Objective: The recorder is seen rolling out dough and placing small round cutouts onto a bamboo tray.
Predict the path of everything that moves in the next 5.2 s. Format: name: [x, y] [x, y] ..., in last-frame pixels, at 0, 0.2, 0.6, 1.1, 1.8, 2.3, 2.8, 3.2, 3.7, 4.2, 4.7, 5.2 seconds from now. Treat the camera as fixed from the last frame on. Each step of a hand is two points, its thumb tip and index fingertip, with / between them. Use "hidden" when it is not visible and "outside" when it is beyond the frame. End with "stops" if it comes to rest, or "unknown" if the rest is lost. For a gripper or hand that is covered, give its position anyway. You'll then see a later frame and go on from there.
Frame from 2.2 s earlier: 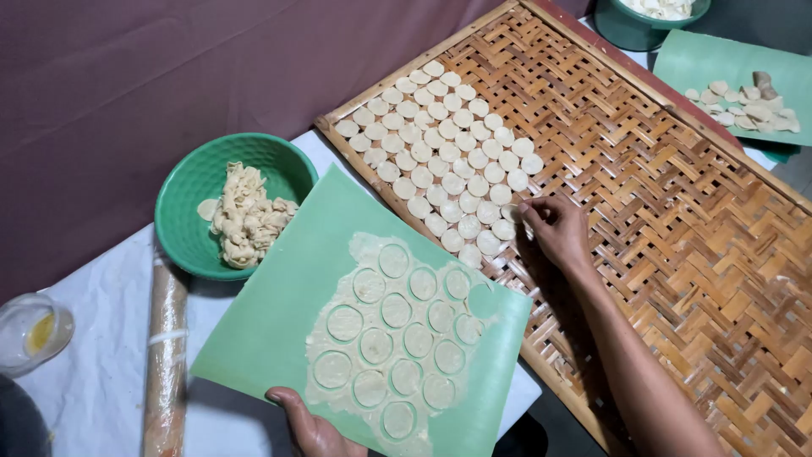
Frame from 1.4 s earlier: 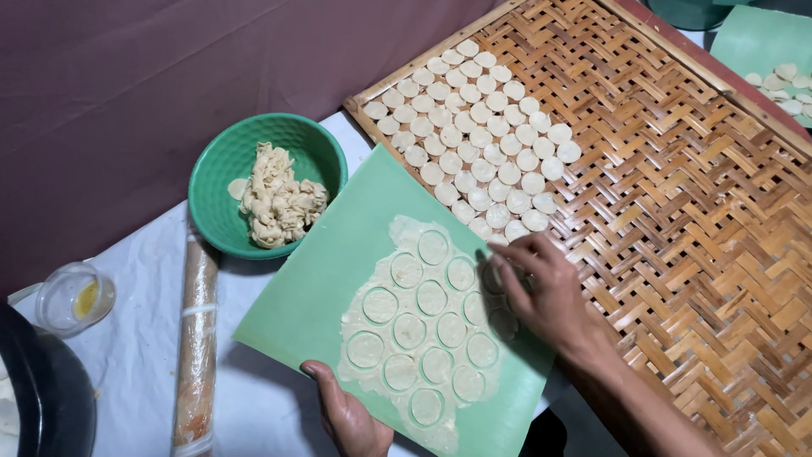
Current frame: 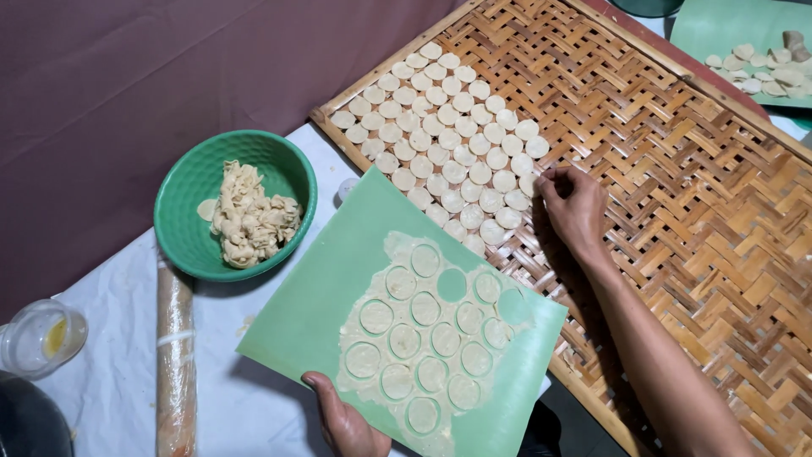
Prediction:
green plastic sheet with rolled dough: [403, 317] [407, 319] [412, 322] [416, 323] [420, 323] [419, 324] [417, 322] [411, 322] stops
small round dough cutout: [425, 260] [425, 260] [425, 260] [423, 264] [525, 190] [546, 171] stops
small round dough cutout: [487, 287] [487, 287] [487, 287] [487, 287] [487, 287] [487, 287] [487, 287] [487, 287] [486, 290] [536, 209] [558, 171] [554, 157]
left hand: [305, 384]/[328, 345] [307, 381]/[332, 341] [312, 382]/[342, 339] [317, 381]/[345, 338] [320, 377]/[347, 338] [317, 380]/[345, 340] [315, 376]/[344, 335] [312, 377]/[339, 337] [314, 379]/[342, 337] [316, 377]/[345, 336] [317, 380]/[348, 339] [313, 385]/[344, 344]
right hand: [539, 183]/[541, 180] [543, 187]/[545, 181] [463, 269]/[449, 251] [437, 258]/[444, 256] [534, 184]/[534, 183] [553, 161]/[554, 168] [551, 183]/[558, 179] [505, 297]/[499, 280] [498, 288]/[505, 268] [545, 204]/[541, 201] [565, 166]/[564, 162] [559, 149]/[561, 147]

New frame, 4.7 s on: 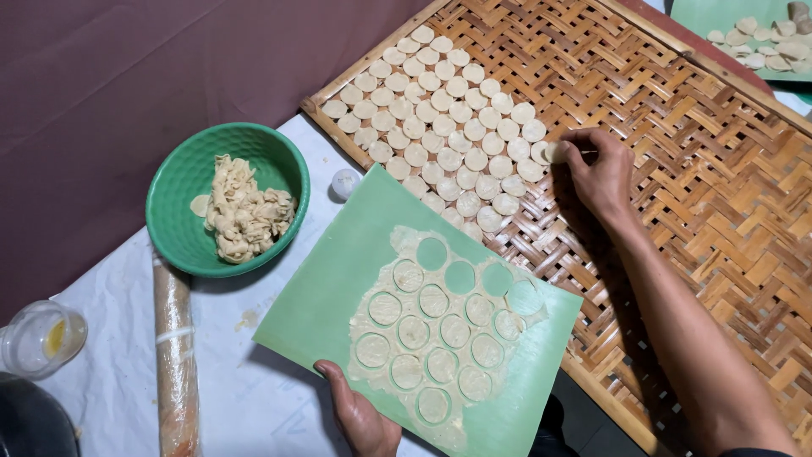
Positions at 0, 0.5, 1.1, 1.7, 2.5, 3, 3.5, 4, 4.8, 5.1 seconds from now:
green plastic sheet with rolled dough: [416, 315] [413, 317] [409, 312] [413, 312] [394, 350] [395, 346] [394, 338] [398, 339] [406, 340] [405, 336]
small round dough cutout: [556, 152] [551, 139] [545, 137] stops
small round dough cutout: [433, 301] [433, 301] [433, 301] [427, 296] [494, 247] [478, 247] [471, 251] stops
small round dough cutout: [478, 310] [478, 310] [478, 310] [478, 310] [478, 310] [478, 310] [478, 310] [440, 324] [490, 248] [493, 243]
left hand: [318, 373]/[348, 331] [314, 377]/[344, 335] [312, 370]/[342, 327] [316, 369]/[346, 328] [291, 422]/[315, 387] [295, 417]/[321, 374] [292, 409]/[324, 366] [299, 403]/[333, 359] [308, 400]/[341, 358] [307, 398]/[340, 354]
right hand: [562, 147]/[561, 143] [555, 130]/[557, 129] [446, 307]/[432, 289] [431, 308]/[430, 296] [506, 246]/[504, 236] [487, 245]/[485, 237] [468, 314]/[458, 303] [463, 330]/[466, 317] [503, 240]/[503, 232] [505, 235]/[502, 224]

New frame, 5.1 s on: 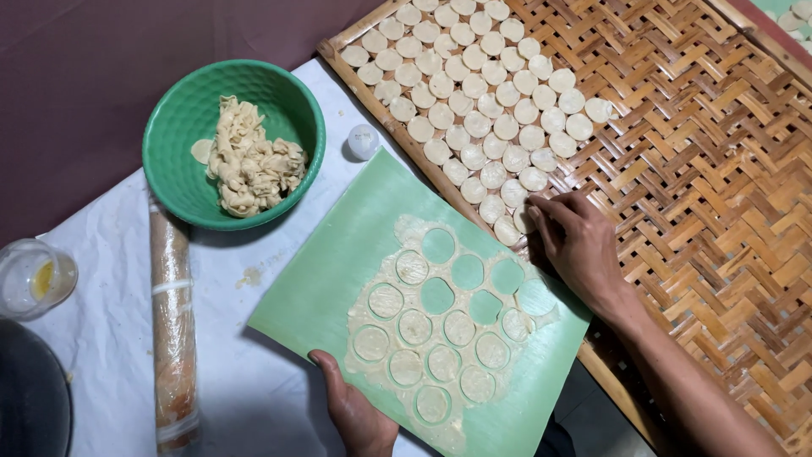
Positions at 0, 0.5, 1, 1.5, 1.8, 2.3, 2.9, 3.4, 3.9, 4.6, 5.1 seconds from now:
green plastic sheet with rolled dough: [417, 307] [425, 302] [433, 304] [438, 309] [444, 308] [444, 310] [447, 304] [453, 303] stops
small round dough cutout: [411, 267] [411, 267] [422, 264] [435, 277] [518, 218] [543, 208] [540, 201] stops
small round dough cutout: [386, 300] [386, 300] [386, 300] [386, 300] [386, 300] [386, 300] [386, 300] [400, 293] [513, 214] [552, 183] [552, 183]
left hand: [314, 360]/[349, 319] [320, 355]/[354, 314] [325, 358]/[365, 317] [334, 358]/[367, 318] [341, 354]/[373, 315] [338, 355]/[374, 316] [337, 350]/[378, 313] [342, 347]/[383, 314] [345, 346]/[382, 310] stops
right hand: [533, 212]/[531, 200] [458, 287]/[443, 256] [437, 266]/[440, 256] [449, 281]/[443, 272] [527, 217]/[529, 204] [554, 203]/[555, 193] [429, 310]/[413, 278] [421, 306]/[422, 286] [529, 212]/[528, 201] [532, 217]/[534, 193] [418, 357]/[394, 321]

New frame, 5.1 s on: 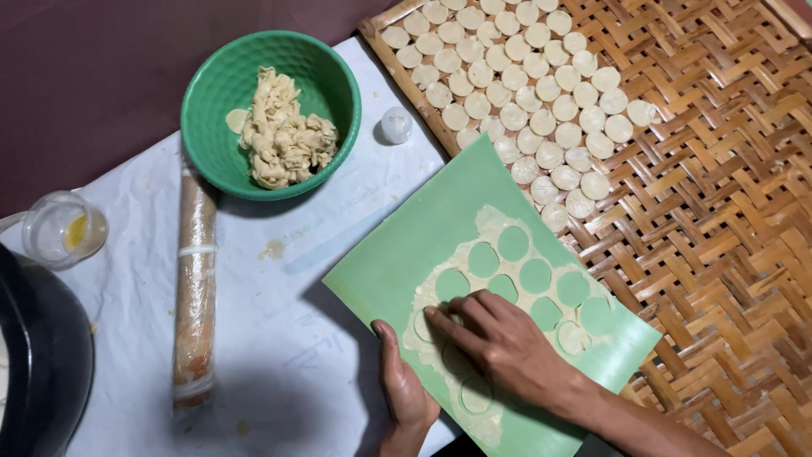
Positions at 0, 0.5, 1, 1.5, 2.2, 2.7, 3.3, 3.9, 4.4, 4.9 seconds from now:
small round dough cutout: [429, 325] [441, 321] [503, 262] [618, 165] [630, 168] stops
small round dough cutout: [484, 315] [484, 315] [484, 315] [484, 315] [484, 315] [482, 316] [498, 317] [641, 150] [650, 145] [655, 157]
right hand: [449, 345]/[428, 307] [447, 339]/[445, 317] [513, 267]/[506, 253] [625, 166]/[622, 161] [515, 304]/[499, 283] [494, 324]/[479, 299] [499, 319]/[491, 309] [644, 149]/[649, 144] [647, 145]/[664, 130] [476, 366]/[457, 340]

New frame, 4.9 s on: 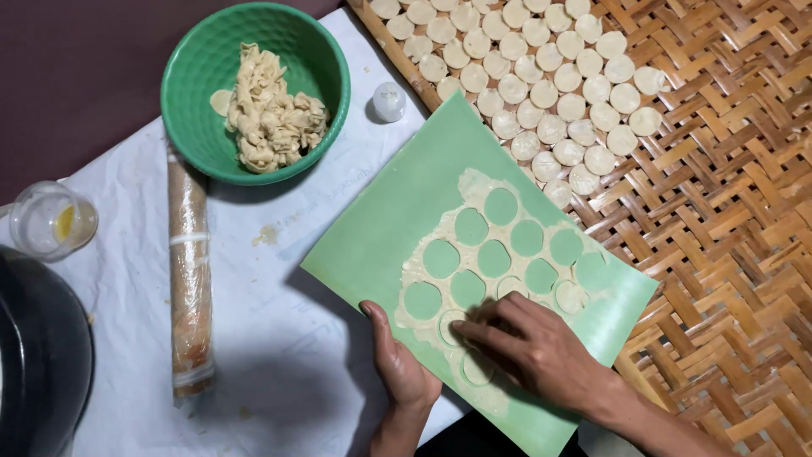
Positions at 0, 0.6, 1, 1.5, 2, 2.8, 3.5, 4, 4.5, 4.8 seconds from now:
green plastic sheet with rolled dough: [476, 270] [492, 278] [484, 276] [489, 280] [474, 272] [450, 269] [453, 295] [445, 302] [453, 291] [461, 288]
small round dough cutout: [454, 328] [464, 333] [477, 347] [647, 130] [657, 113] [652, 105] stops
small round dough cutout: [513, 289] [513, 289] [513, 289] [513, 289] [513, 289] [513, 289] [502, 316] [547, 216] stops
left hand: [362, 313]/[403, 274] [376, 312]/[417, 278] [373, 310]/[411, 278] [381, 308]/[415, 277] [365, 306]/[399, 270] [337, 317]/[375, 268] [351, 338]/[384, 299] [346, 343]/[379, 305] [352, 328]/[383, 294] [352, 327]/[385, 291]
right hand: [473, 349]/[453, 324] [477, 348]/[468, 327] [485, 345]/[477, 338] [651, 126]/[648, 124] [654, 116]/[681, 94] [510, 300]/[492, 277] [499, 332]/[491, 304] [547, 217]/[549, 196] [553, 235]/[559, 203] [493, 344]/[482, 324]

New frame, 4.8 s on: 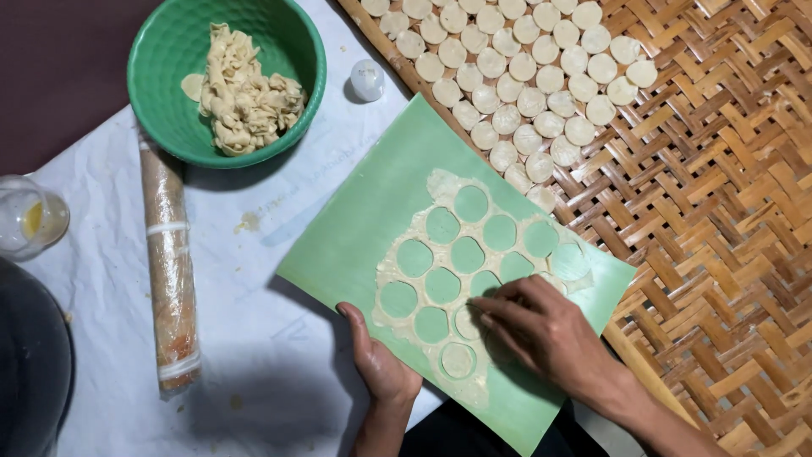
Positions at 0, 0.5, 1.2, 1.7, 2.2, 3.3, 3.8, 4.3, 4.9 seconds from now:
small round dough cutout: [469, 321] [467, 325] [548, 193] [561, 176] stops
small round dough cutout: [570, 282] [570, 282] [570, 282] [570, 282] hidden [548, 283] [552, 274] [586, 159] [585, 157]
right hand: [485, 323]/[473, 304] [471, 335]/[472, 315] [552, 192]/[551, 180] [566, 172]/[567, 166] [540, 286]/[528, 264] [551, 306]/[548, 278] [565, 278]/[553, 270] [597, 157]/[600, 154] [545, 319]/[522, 301]

